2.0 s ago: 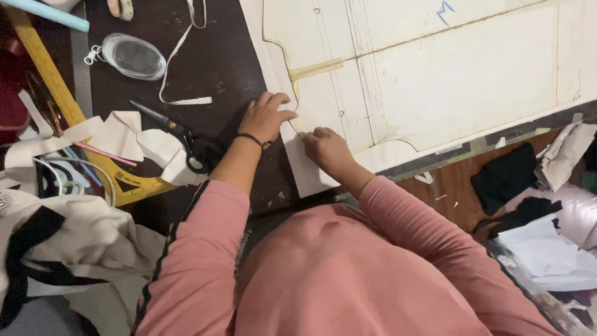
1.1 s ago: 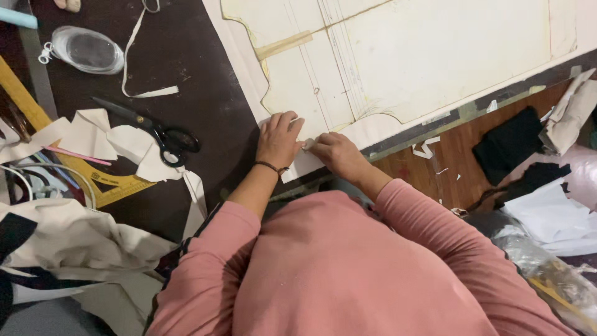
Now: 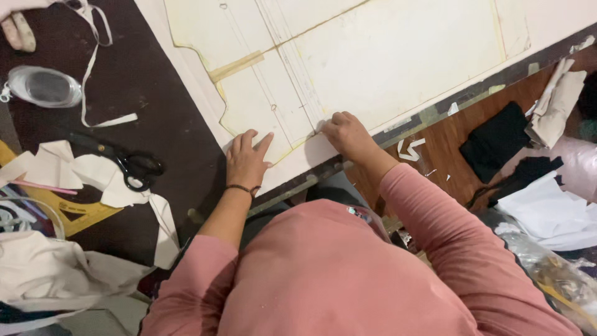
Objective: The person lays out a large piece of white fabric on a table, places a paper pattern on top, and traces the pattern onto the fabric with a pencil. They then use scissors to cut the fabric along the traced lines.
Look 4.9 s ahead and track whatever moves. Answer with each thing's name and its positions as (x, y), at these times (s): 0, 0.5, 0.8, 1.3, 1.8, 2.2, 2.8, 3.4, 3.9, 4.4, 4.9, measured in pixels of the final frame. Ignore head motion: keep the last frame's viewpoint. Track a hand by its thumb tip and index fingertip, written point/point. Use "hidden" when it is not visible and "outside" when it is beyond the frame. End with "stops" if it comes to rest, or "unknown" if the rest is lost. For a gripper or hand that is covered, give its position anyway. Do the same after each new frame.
short yellow pencil: (319, 131) (360, 123) (367, 131) (375, 124) (449, 91) (508, 63) (504, 69) (508, 58) (551, 27) outside outside
left hand: (269, 169)/(271, 140) (270, 168)/(270, 140) (269, 169)/(270, 140) (267, 169)/(268, 139) (291, 132)/(265, 136) (288, 133)/(259, 142) (346, 122)/(351, 117) (430, 97)/(449, 88) (441, 89)/(450, 76) outside outside
right hand: (326, 136)/(326, 137) (360, 133)/(361, 132) (365, 139)/(367, 136) (372, 135)/(378, 136) (447, 94)/(454, 98) (509, 68)/(507, 69) (506, 74)/(504, 71) (504, 66)/(505, 72) (556, 35)/(553, 27) outside outside

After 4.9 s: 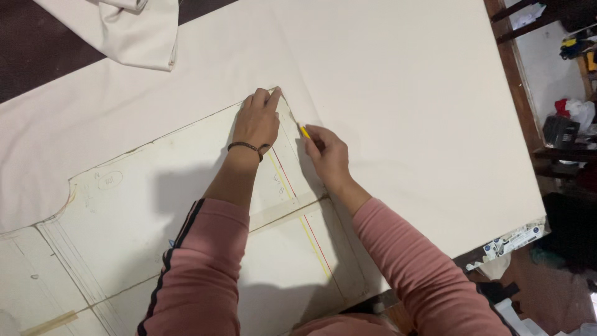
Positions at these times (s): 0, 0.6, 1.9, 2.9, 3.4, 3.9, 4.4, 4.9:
short yellow pencil: (304, 132) (283, 95) (331, 200) (370, 297) (225, 284) outside outside outside
left hand: (275, 119)/(278, 97) (281, 119)/(279, 96) (321, 204)/(314, 180) (317, 206)/(309, 179) (186, 326)/(174, 314) outside outside outside
right hand: (306, 144)/(307, 133) (291, 112)/(285, 100) (338, 217)/(334, 208) (372, 315)/(372, 307) (229, 293)/(226, 285) outside outside outside

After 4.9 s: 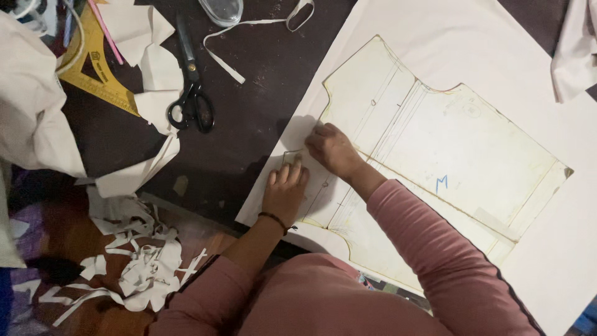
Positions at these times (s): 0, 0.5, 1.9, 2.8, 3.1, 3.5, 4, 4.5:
short yellow pencil: (307, 144) (314, 127) (328, 82) (382, 35) (381, 37) (426, 78) (434, 86) (466, 81)
left hand: (303, 203)/(305, 176) (303, 201)/(314, 170) (340, 127)/(341, 115) (353, 106)/(355, 91) (367, 108)/(379, 79) (369, 108)/(385, 72) (367, 109)/(389, 77) (361, 109)/(381, 77)
right hand: (308, 149)/(307, 148) (316, 131)/(315, 130) (332, 82)/(332, 79) (385, 36)/(384, 35) (384, 47)/(384, 45) (430, 87)/(428, 88) (438, 92)/(435, 93) (469, 86)/(467, 90)

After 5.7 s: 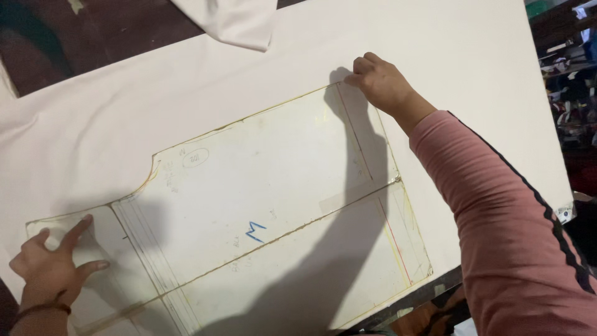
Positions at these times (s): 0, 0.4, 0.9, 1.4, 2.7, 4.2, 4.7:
paper garment pattern marked M: (238, 257) (238, 257) (238, 257) (248, 250) outside outside outside
short yellow pencil: (347, 80) (358, 77) (382, 89) (401, 162) (385, 108) hidden hidden
left hand: (110, 265)/(89, 224) (110, 269)/(89, 226) (110, 268)/(88, 225) (95, 302)/(64, 311) outside outside outside
right hand: (362, 81)/(348, 86) (374, 75)/(361, 81) (393, 103)/(380, 98) (391, 167)/(400, 160) (394, 141)/(400, 121) outside outside

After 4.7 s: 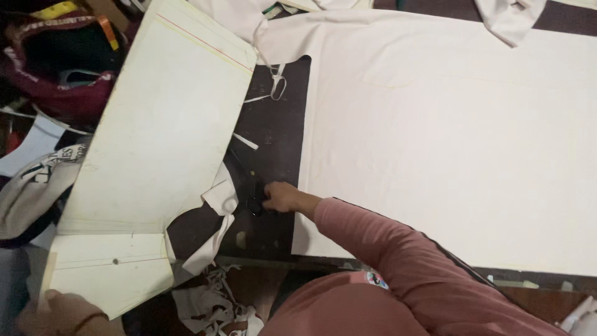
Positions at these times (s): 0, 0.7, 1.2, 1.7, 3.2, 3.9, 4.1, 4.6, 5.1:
paper garment pattern marked M: (154, 159) (187, 145) (242, 179) hidden hidden hidden hidden hidden hidden
black tailor's scissors: (254, 182) (343, 230) (489, 302) (584, 329) (594, 284) outside outside outside outside
left hand: (39, 290)/(34, 293) (236, 211)/(221, 192) (326, 250)/(330, 235) (419, 287)/(414, 264) (522, 279)/(528, 267) (529, 280)/(541, 267) (530, 279)/(540, 268) (526, 279)/(536, 268) (530, 276)/(532, 269)
right hand: (267, 211)/(271, 208) (346, 273)/(348, 266) (471, 315)/(465, 331) (563, 333)/outside (569, 301)/(572, 315) (579, 277)/(574, 290) (584, 278)/(583, 292) (582, 252)/(577, 269) (578, 238)/(576, 254)

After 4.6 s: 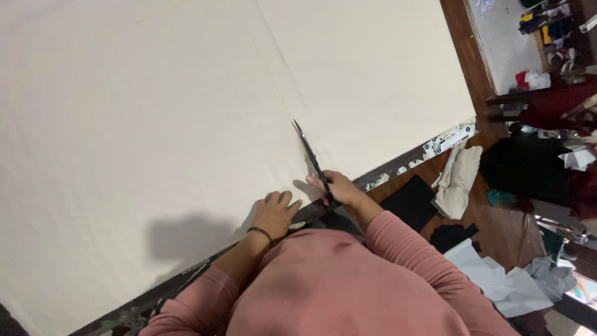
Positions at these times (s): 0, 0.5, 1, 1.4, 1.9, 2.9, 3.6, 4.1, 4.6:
black tailor's scissors: (313, 161) (307, 147) (298, 131) (288, 116) (292, 121) (357, 184) (349, 188) (343, 191) (342, 193)
large white fabric: (224, 126) (224, 126) (224, 126) (224, 126) (224, 126) (278, 91) (261, 97) (264, 99) (259, 95)
left hand: (289, 226)/(299, 207) (290, 222)/(299, 208) (291, 220)/(299, 209) (293, 225)/(297, 210) (295, 217)/(296, 210) (325, 191)/(316, 202) (325, 188)/(318, 198) (328, 189)/(320, 198) (331, 191)/(321, 198)
right hand: (306, 184)/(320, 195) (299, 170)/(314, 180) (289, 151)/(304, 163) (277, 134)/(295, 149) (286, 142)/(301, 156) (372, 205)/(376, 189) (366, 209)/(372, 192) (364, 209)/(371, 194) (362, 214)/(370, 196)

